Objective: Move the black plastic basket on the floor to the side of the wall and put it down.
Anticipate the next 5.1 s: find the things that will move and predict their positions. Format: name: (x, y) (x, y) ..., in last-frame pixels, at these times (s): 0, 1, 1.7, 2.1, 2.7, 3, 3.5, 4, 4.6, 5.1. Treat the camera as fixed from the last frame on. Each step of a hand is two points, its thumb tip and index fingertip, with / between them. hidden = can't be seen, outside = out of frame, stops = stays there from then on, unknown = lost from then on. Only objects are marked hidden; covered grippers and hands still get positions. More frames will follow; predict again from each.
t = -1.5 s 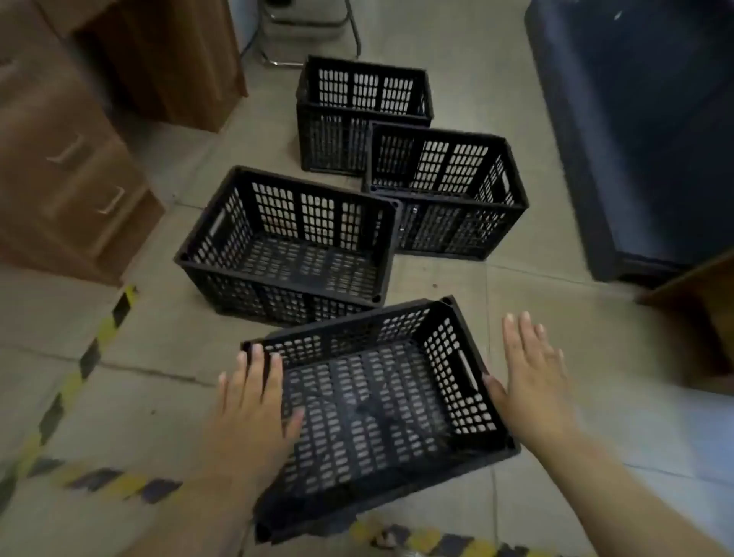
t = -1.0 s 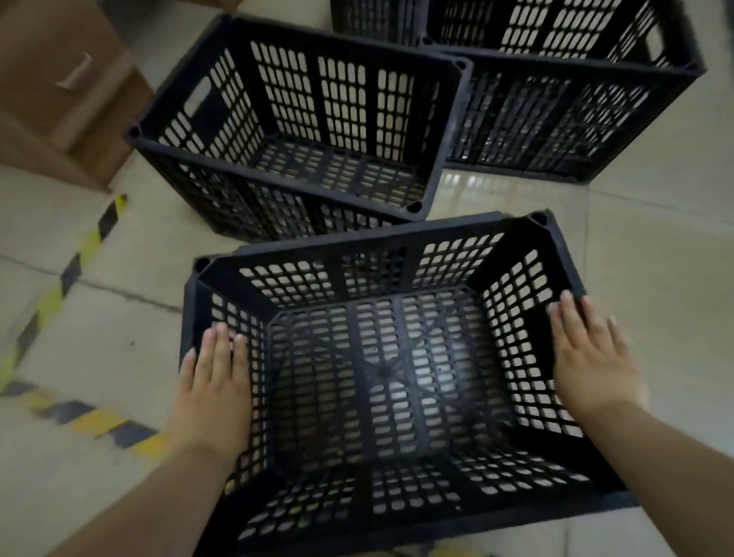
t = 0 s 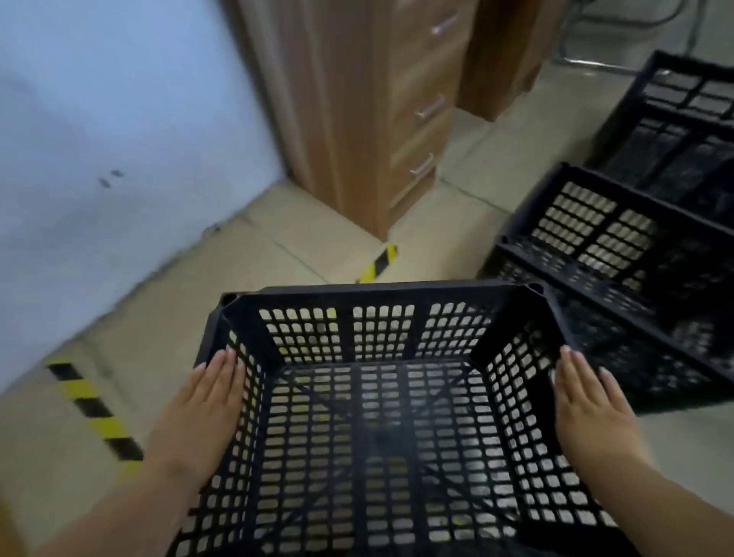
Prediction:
black plastic basket: (388, 431) (117, 357) (99, 373) (51, 382) stops
black plastic basket: (625, 287) (625, 287) (625, 287) (625, 287) (625, 287) (625, 287) (624, 273) (620, 273) (523, 242) (309, 253)
left hand: (226, 404)/(238, 351) outside outside (0, 285)/outside (480, 232)/(486, 175) (599, 206)/(628, 140) (540, 222)/(559, 189) (543, 205)/(572, 182) (395, 211)/(412, 158) (153, 268)/(151, 214)
right hand: (572, 404)/(537, 356) (166, 257)/(156, 243) (101, 265)/(102, 246) (141, 203)/(127, 156) outside outside outside outside (699, 235)/(685, 202) (438, 193)/(411, 168)

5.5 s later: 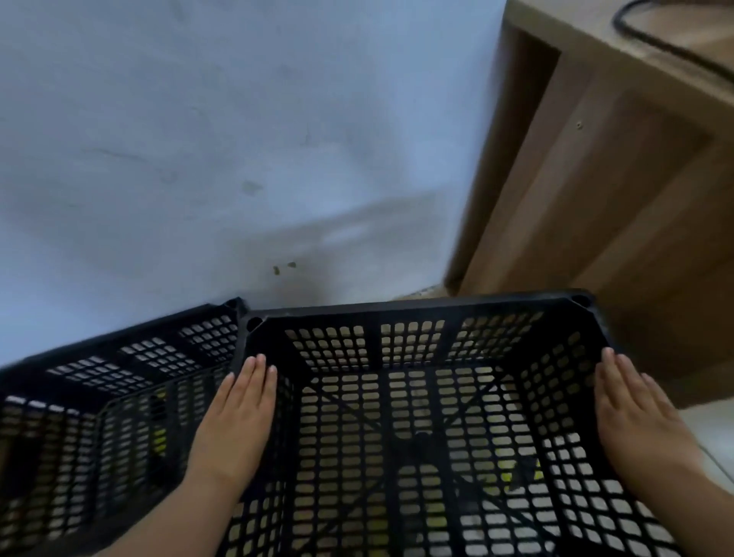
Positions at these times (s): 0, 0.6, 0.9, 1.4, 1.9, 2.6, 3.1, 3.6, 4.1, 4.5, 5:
black plastic basket: (419, 436) (376, 350) (369, 342) (378, 321) stops
left hand: (250, 409)/(268, 357) (261, 373)/(269, 336) (257, 365)/(263, 335) (280, 367)/(275, 314) (464, 444)/(466, 365) outside outside outside outside outside unknown
right hand: (613, 410)/(585, 358) (482, 293)/(474, 275) (467, 296)/(454, 271) (458, 279)/(457, 247) outside unknown

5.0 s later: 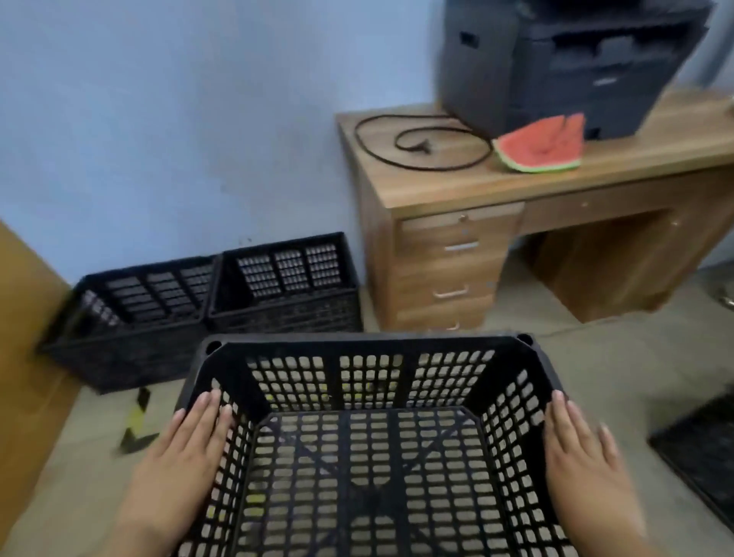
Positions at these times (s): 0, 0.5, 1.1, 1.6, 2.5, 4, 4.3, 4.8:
black plastic basket: (369, 471) (155, 385) (143, 292) (142, 289) (143, 273) stops
left hand: (190, 465)/(239, 401) outside outside outside/(9, 220) (38, 229)/(57, 204) outside outside outside
right hand: (562, 455)/(536, 394) (223, 290)/(211, 255) (186, 222)/(178, 196) (186, 228)/(185, 206) (168, 199)/(184, 182) outside outside outside

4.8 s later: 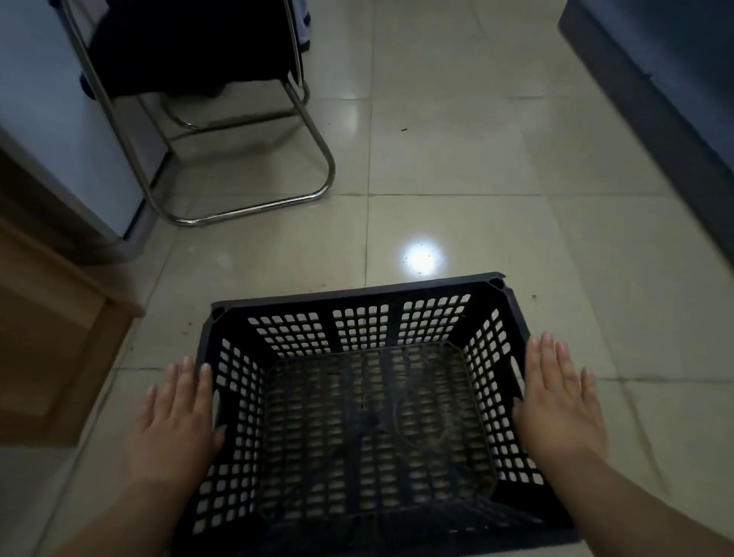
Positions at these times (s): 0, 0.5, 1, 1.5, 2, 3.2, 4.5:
black plastic basket: (367, 419) (361, 421) outside hidden hidden hidden hidden
left hand: (231, 410)/(199, 352) (200, 413)/(200, 356) unknown
right hand: (521, 387)/(548, 332) (546, 388)/(528, 323) outside/(567, 384) unknown

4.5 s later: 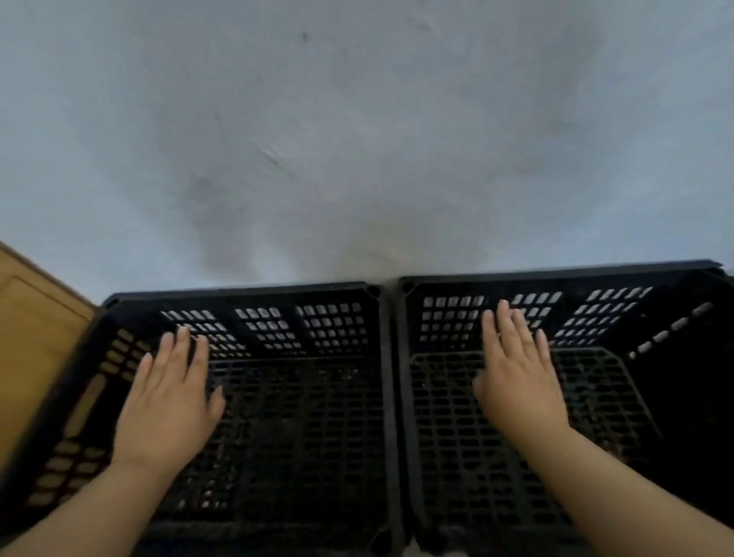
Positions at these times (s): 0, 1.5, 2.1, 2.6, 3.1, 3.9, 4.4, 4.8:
black plastic basket: (235, 419) (262, 417) (258, 420) (256, 423) (258, 422) (264, 393) stops
left hand: (218, 387)/(193, 343) (79, 406)/(84, 354) (86, 407)/(87, 355) (81, 409)/(86, 356) (77, 419)/(95, 361) (168, 397)/(155, 332) (452, 358)/(438, 297) (423, 353)/(431, 308)
right hand: (479, 366)/(490, 304) (392, 407)/(385, 353) (377, 413)/(372, 367) (379, 411)/(371, 364) (393, 418)/(383, 363) (407, 382)/(428, 330) outside outside

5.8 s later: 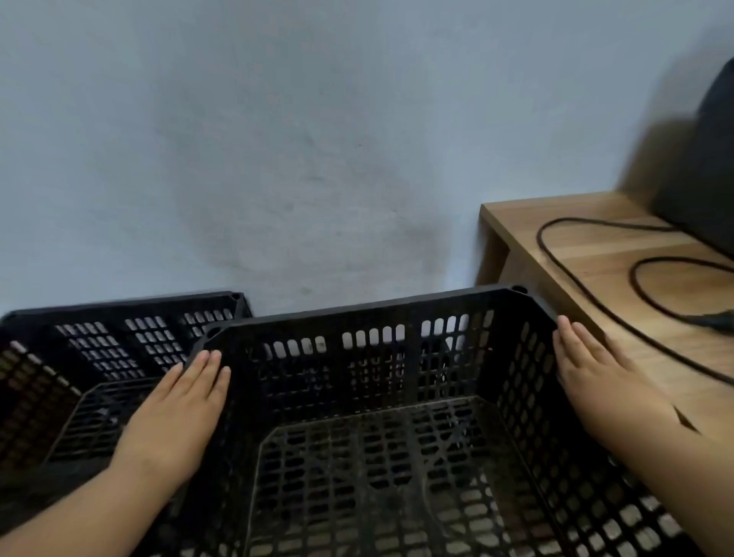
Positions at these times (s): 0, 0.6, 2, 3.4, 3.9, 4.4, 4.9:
black plastic basket: (401, 442) (378, 411) (16, 298) (25, 306) (29, 282) (31, 286) (23, 295)
left hand: (199, 403)/(232, 348) outside outside outside outside outside outside
right hand: (574, 377)/(556, 321) outside/(705, 268) (142, 229)/(147, 178) (149, 235)/(157, 189) (155, 226)/(151, 174) (167, 245)/(171, 190) (150, 229)/(158, 181)

